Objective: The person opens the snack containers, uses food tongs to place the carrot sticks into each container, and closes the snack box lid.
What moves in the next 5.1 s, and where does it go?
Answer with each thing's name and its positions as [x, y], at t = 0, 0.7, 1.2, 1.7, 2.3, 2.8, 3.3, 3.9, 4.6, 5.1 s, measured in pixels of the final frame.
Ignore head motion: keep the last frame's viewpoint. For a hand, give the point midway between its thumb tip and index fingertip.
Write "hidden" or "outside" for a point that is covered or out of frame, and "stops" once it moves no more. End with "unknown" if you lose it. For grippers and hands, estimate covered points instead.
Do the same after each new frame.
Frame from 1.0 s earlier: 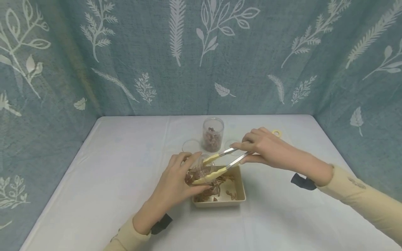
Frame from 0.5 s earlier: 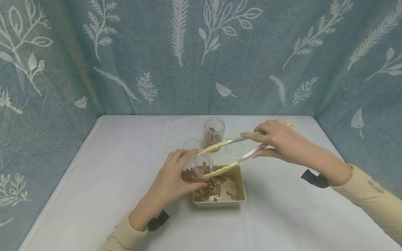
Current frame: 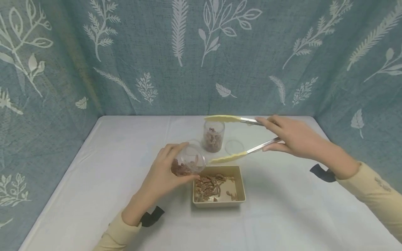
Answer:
metal tongs with yellow tips: [254, 135] [253, 152] [237, 151] [223, 151] [215, 160] [213, 160] [219, 159] [231, 156] [253, 149] [250, 139]
clear plastic snack jar: [188, 160] [181, 156] [180, 155] [182, 157] [185, 159] [185, 160] [186, 160] [185, 159] [185, 158] [191, 165]
bunch of brownish carrot sticks: hidden hidden hidden hidden hidden [211, 184] [205, 187] [204, 185] [210, 174] [203, 157]
left hand: [186, 158] [170, 143] [171, 144] [174, 147] [178, 149] [178, 150] [179, 150] [178, 151] [182, 155] [188, 162]
right hand: [250, 135] [249, 149] [232, 151] [216, 152] [205, 153] [205, 155] [210, 155] [226, 154] [247, 148] [243, 139]

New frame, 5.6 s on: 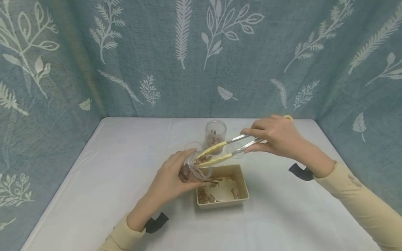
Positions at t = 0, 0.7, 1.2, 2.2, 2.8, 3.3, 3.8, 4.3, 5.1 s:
metal tongs with yellow tips: [240, 144] [252, 144] [245, 161] [233, 168] [231, 172] [235, 175] [237, 172] [241, 174] [235, 180]
clear plastic snack jar: [195, 168] [188, 160] [187, 160] [189, 163] [191, 164] [191, 164] [181, 157] [181, 157] [187, 163]
bunch of brownish carrot sticks: [200, 163] [193, 161] [191, 161] hidden hidden hidden hidden hidden hidden
left hand: [193, 165] [185, 159] [184, 159] [186, 162] [188, 163] [188, 162] [178, 153] [179, 154] [184, 160]
right hand: [234, 142] [246, 143] [238, 160] [225, 168] [227, 171] [230, 174] [232, 171] [237, 173] [232, 181]

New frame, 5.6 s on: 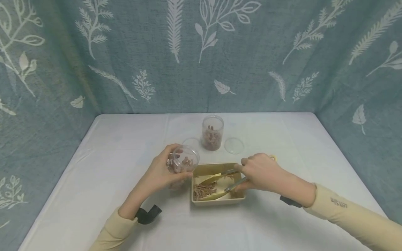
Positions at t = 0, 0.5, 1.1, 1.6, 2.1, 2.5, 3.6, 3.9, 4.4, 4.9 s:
metal tongs with yellow tips: [232, 178] [233, 179] [234, 177] [237, 175] [245, 171] [256, 166] [240, 153] [247, 145] [252, 156] [236, 164]
clear plastic snack jar: [182, 161] [183, 161] [183, 162] [181, 161] [181, 161] [185, 164] [188, 164] [180, 159] [175, 155] [178, 160]
bunch of brownish carrot sticks: [204, 190] [205, 189] [203, 188] [203, 187] [206, 182] [213, 172] [192, 165] [189, 156] hidden hidden
left hand: [180, 159] [180, 160] [180, 160] [179, 160] [179, 160] [181, 162] [188, 164] [177, 153] [167, 145] [172, 150]
right hand: [230, 179] [230, 180] [230, 176] [230, 175] [242, 174] [252, 168] [235, 155] [241, 147] [246, 157] [232, 161]

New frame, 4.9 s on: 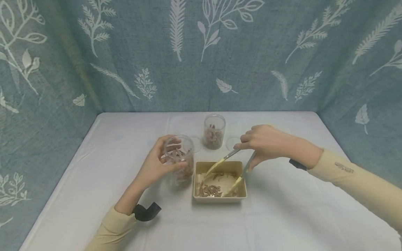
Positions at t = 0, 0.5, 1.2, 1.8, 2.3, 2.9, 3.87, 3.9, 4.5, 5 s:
metal tongs with yellow tips: [237, 163] [224, 160] [219, 160] [224, 159] [232, 152] [247, 144] [235, 142] [235, 142] [263, 142] [280, 147]
clear plastic snack jar: [180, 159] [181, 161] [182, 159] [182, 160] [181, 157] [186, 159] [188, 160] [187, 160] [175, 152] [173, 150]
bunch of brownish carrot sticks: [210, 190] [210, 190] [205, 189] [204, 187] [206, 178] [211, 162] [190, 161] [189, 160] hidden hidden
left hand: [174, 148] [176, 151] [177, 152] [178, 152] [179, 153] [183, 157] [185, 158] [185, 157] [167, 143] [164, 141]
right hand: [233, 160] [218, 157] [213, 157] [219, 156] [228, 151] [243, 142] [231, 141] [232, 140] [256, 143] [271, 149]

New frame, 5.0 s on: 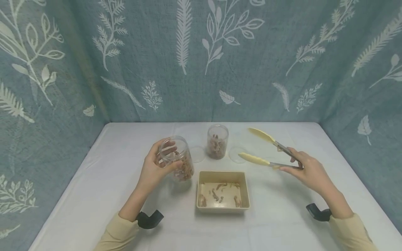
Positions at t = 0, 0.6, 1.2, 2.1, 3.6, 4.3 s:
metal tongs with yellow tips: [283, 156] [287, 156] [288, 155] [294, 159] stops
clear plastic snack jar: [178, 158] [179, 160] [178, 161] [180, 161] [187, 149] [196, 149]
clear round jar lid: [238, 155] [238, 155] [238, 155] [238, 155] [243, 147] [244, 142]
left hand: [169, 149] [171, 151] [171, 152] [173, 153] [182, 143] [192, 143]
right hand: [274, 158] [278, 156] [280, 155] [254, 149] [230, 145] [229, 141]

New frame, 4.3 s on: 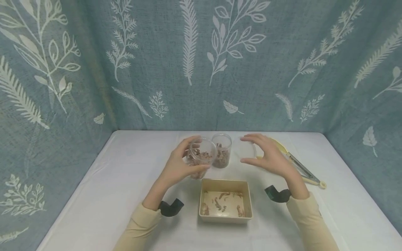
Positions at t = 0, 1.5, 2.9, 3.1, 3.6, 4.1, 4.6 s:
clear plastic snack jar: [200, 155] [214, 159] [212, 159] [211, 158] [212, 159] [220, 172] [215, 159]
clear round jar lid: [246, 149] [221, 155] [219, 152] [217, 151] [216, 151] [223, 163] [218, 151]
left hand: [197, 150] [212, 157] [209, 155] [206, 152] [207, 154] [214, 166] [209, 154]
right hand: [232, 149] [210, 155] [209, 151] [207, 149] [215, 145] [215, 160] [209, 152]

